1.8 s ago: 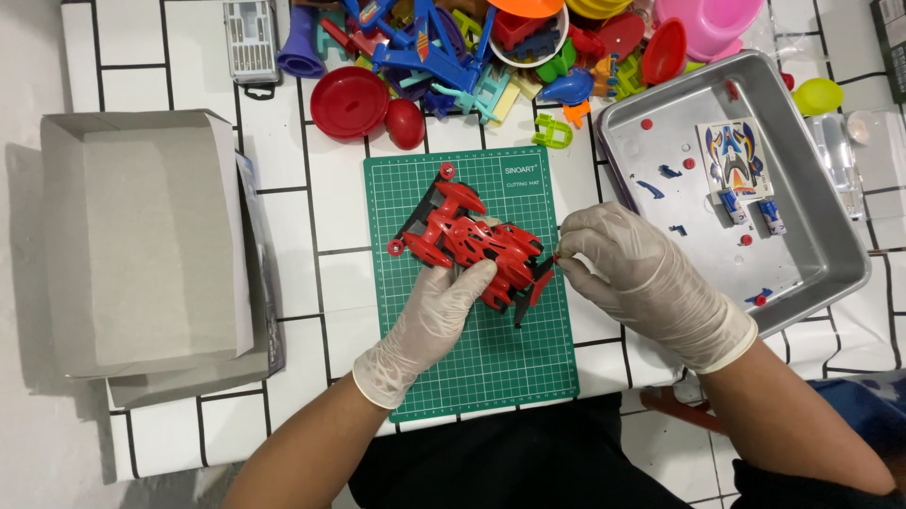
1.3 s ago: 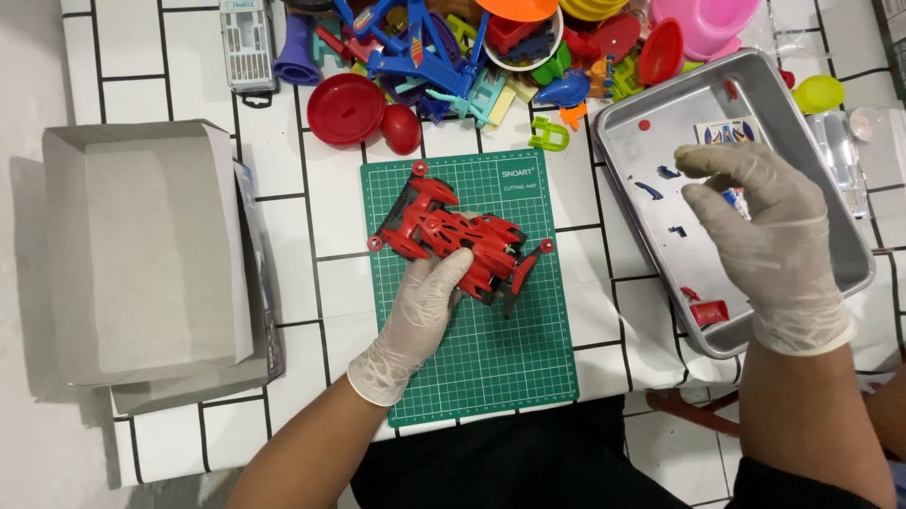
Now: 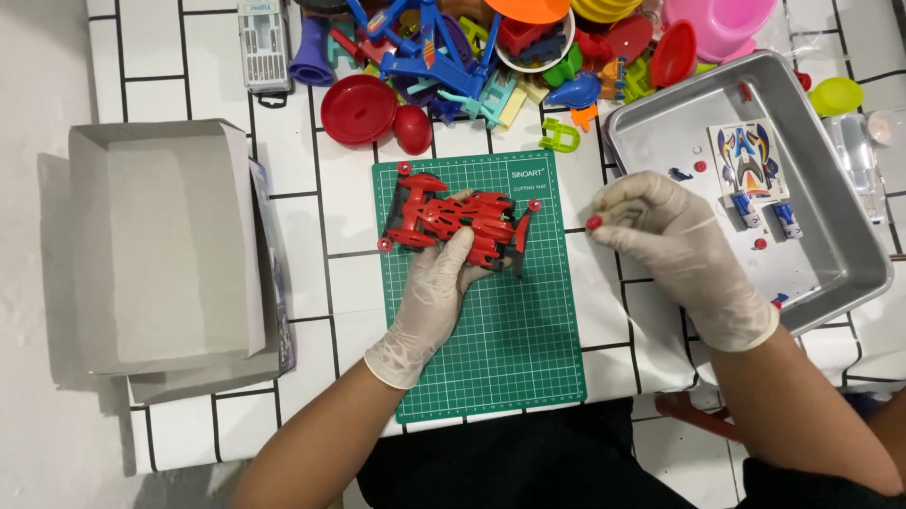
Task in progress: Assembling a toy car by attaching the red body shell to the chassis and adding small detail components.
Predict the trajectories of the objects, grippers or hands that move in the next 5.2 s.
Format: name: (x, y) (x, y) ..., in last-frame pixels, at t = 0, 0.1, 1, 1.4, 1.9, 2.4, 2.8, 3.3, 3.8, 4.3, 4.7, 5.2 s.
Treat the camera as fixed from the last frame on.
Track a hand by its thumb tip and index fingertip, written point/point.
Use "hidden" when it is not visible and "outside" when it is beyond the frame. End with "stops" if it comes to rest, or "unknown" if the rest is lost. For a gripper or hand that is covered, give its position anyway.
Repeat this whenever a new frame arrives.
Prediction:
red toy car: (459, 223) (459, 227) (454, 224) (427, 214) (430, 216) (430, 217) (438, 219) (443, 220) (441, 219) (431, 217) (461, 224) (463, 221)
small red guide roller: (595, 222) (571, 243) (512, 287) (512, 287) (513, 291) (521, 294) (523, 273) (512, 270) (509, 269) (505, 259) (530, 269) (532, 265)
left hand: (466, 232)/(469, 194) (468, 233)/(471, 199) (467, 231)/(471, 201) (436, 218)/(440, 194) (438, 221)/(447, 201) (441, 224)/(449, 207) (447, 226)/(454, 206) (452, 228)/(457, 201) (448, 230)/(455, 204) (434, 218)/(446, 189) (466, 233)/(488, 215) (469, 229)/(473, 197)
right hand: (593, 239)/(598, 208) (571, 255)/(578, 234) (523, 282)/(525, 266) (526, 294)/(517, 269) (514, 297)/(511, 284) (519, 303)/(511, 289) (516, 283)/(519, 260) (506, 279)/(511, 256) (501, 279)/(506, 254) (574, 301)/(582, 283) (752, 251)/(756, 237) (775, 235)/(778, 226)

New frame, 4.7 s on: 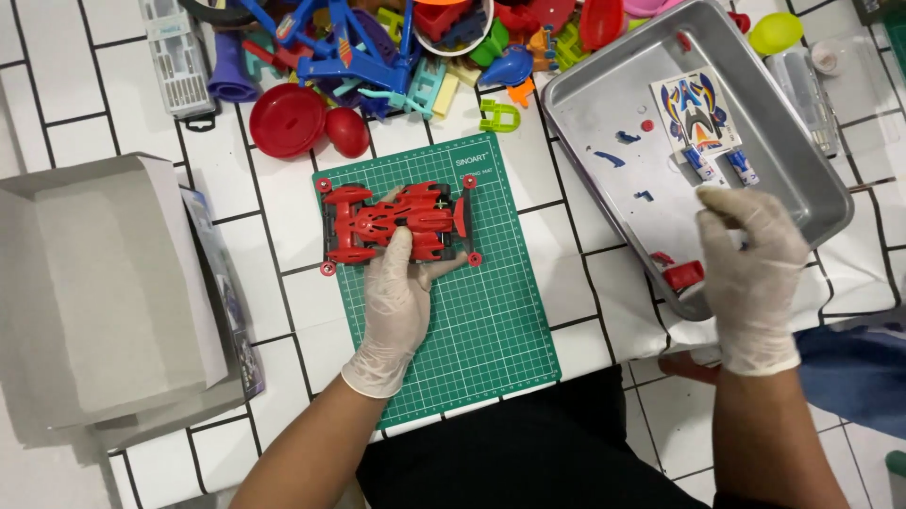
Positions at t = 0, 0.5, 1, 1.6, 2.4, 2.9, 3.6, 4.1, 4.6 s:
red toy car: (398, 223) (402, 220) (394, 221) (387, 227) (386, 226) (382, 228) (383, 229) (390, 228) (378, 233)
small red guide roller: (474, 259) (478, 254) (471, 254) (462, 261) (460, 267) (459, 267) (451, 267) stops
tiny metal screw: hidden hidden hidden (590, 207) (480, 252) (467, 260) (460, 260) stops
left hand: (402, 232)/(425, 210) (406, 227)/(410, 194) (399, 227)/(395, 190) (393, 232)/(394, 193) (395, 232)/(402, 205) (394, 233)/(400, 205) (407, 240)/(404, 212) (405, 241)/(397, 211) (406, 242)/(391, 203)
right hand: (701, 207)/(702, 192) (732, 185)/(735, 175) (736, 176)/(736, 178) (591, 226)/(586, 215) (481, 256)/(482, 249) (471, 261)/(472, 256) (464, 264)/(467, 258) stops

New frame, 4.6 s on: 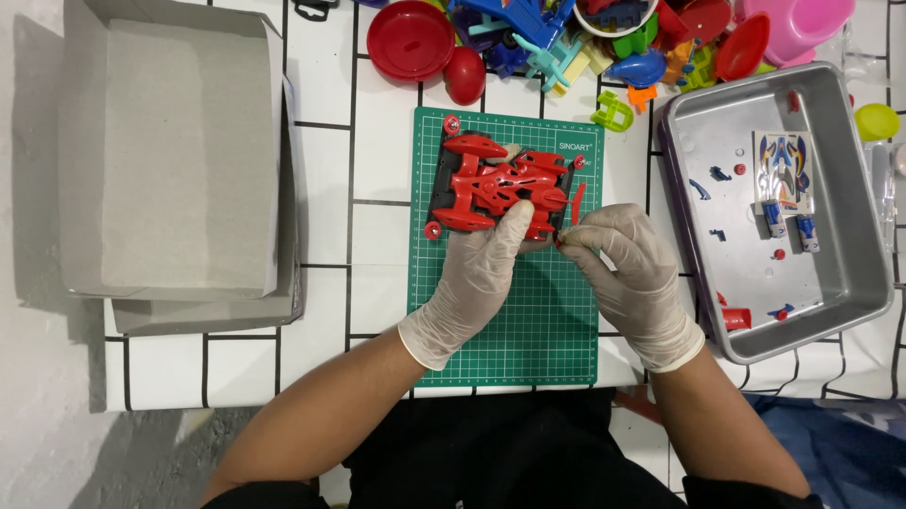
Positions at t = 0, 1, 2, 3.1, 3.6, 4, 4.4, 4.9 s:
red toy car: (505, 188) (501, 189) (492, 186) (517, 192) (554, 232) (559, 235) (552, 235) (561, 234)
small red guide roller: (559, 243) (558, 246) (557, 240) (559, 267) (588, 305) stops
tiny metal screw: (559, 239) (558, 242) (557, 239) (560, 266) (588, 305) stops
left hand: (536, 206)/(527, 161) (536, 204)/(528, 171) (515, 192)/(512, 162) (536, 191)/(534, 170) (568, 245)/(574, 214) (571, 261)/(571, 217) (576, 236)/(572, 234) (585, 248)/(577, 230)
right hand: (562, 240)/(568, 242) (562, 243)/(563, 244) (570, 246)/(568, 234) (603, 239)/(610, 228) (579, 252)/(573, 224) (564, 261)/(564, 226) (564, 239)/(553, 223) (569, 238)/(557, 219)

